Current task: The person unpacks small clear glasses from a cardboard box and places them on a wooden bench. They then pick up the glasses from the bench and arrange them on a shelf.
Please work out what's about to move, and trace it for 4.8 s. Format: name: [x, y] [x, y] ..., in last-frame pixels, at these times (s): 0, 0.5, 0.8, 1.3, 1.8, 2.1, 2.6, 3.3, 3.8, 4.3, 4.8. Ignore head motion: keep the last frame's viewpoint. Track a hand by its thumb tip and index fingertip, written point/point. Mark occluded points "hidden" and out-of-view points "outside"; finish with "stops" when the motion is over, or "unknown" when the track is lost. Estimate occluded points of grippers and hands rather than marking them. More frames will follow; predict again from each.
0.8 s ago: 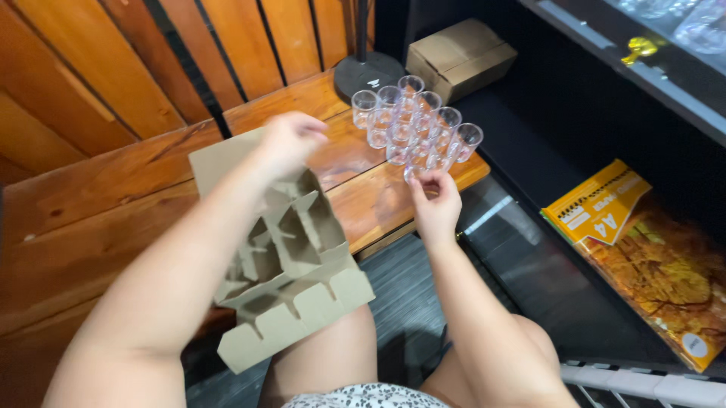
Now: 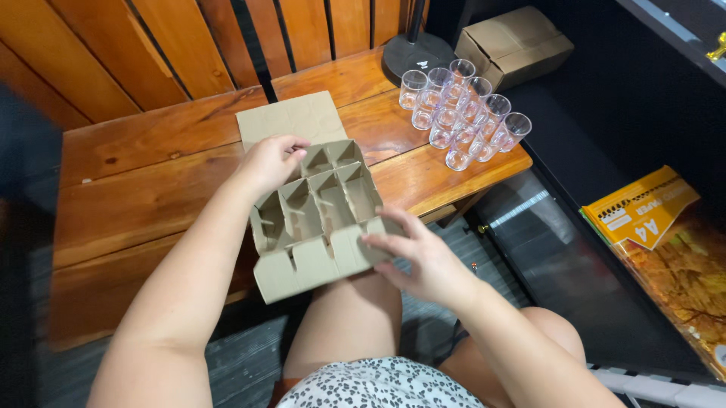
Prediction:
cardboard box with dividers: [314, 213] [307, 193] [308, 191] [313, 190] [309, 194] [315, 207] [310, 217] [312, 210] [302, 207] [391, 146] [505, 31]
left hand: [301, 155]/[307, 147] [272, 191]/[274, 183] [279, 212]/[273, 212] [235, 165]/[232, 169] [225, 157]/[243, 166] [248, 170]/[248, 173] [249, 201]/[240, 196] [272, 260]/[256, 217] [278, 267]/[253, 236] [353, 208]/[334, 180] [441, 75]/[438, 32]
right hand: [378, 264]/[365, 240] [348, 210]/[340, 192] [343, 201]/[342, 197] [362, 184]/[372, 171] [372, 184]/[365, 173] [378, 181]/[364, 182] [381, 212]/[398, 210] [337, 288]/[354, 220] [341, 270]/[348, 236] [429, 224]/[443, 203] [493, 120]/[520, 98]

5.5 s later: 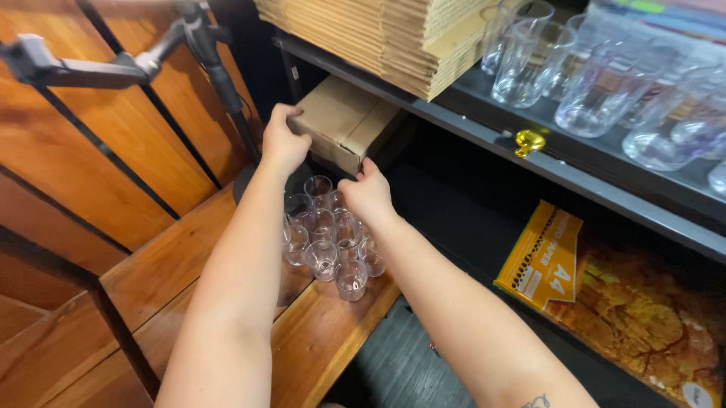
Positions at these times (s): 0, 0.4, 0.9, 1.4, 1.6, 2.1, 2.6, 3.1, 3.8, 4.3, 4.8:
cardboard box with dividers: [344, 122] [354, 120] stops
small clear glass: [352, 278] [352, 278] [352, 278] [352, 278] [352, 278] [352, 278] [353, 278] [404, 296] outside outside outside
left hand: [307, 138]/[299, 111] [311, 127]/[312, 114] [318, 131]/[319, 117] [329, 164]/[324, 143] [335, 249]/[333, 231] [328, 302]/[318, 290] [346, 313]/[333, 277] [407, 330]/[379, 289] outside outside unknown
right hand: [340, 186]/[366, 158] [334, 177]/[365, 157] [336, 171]/[366, 153] [411, 181]/[418, 165] [437, 226]/[440, 210] [357, 309]/[370, 281] [349, 308]/[364, 277] [400, 323]/[422, 295] outside outside outside

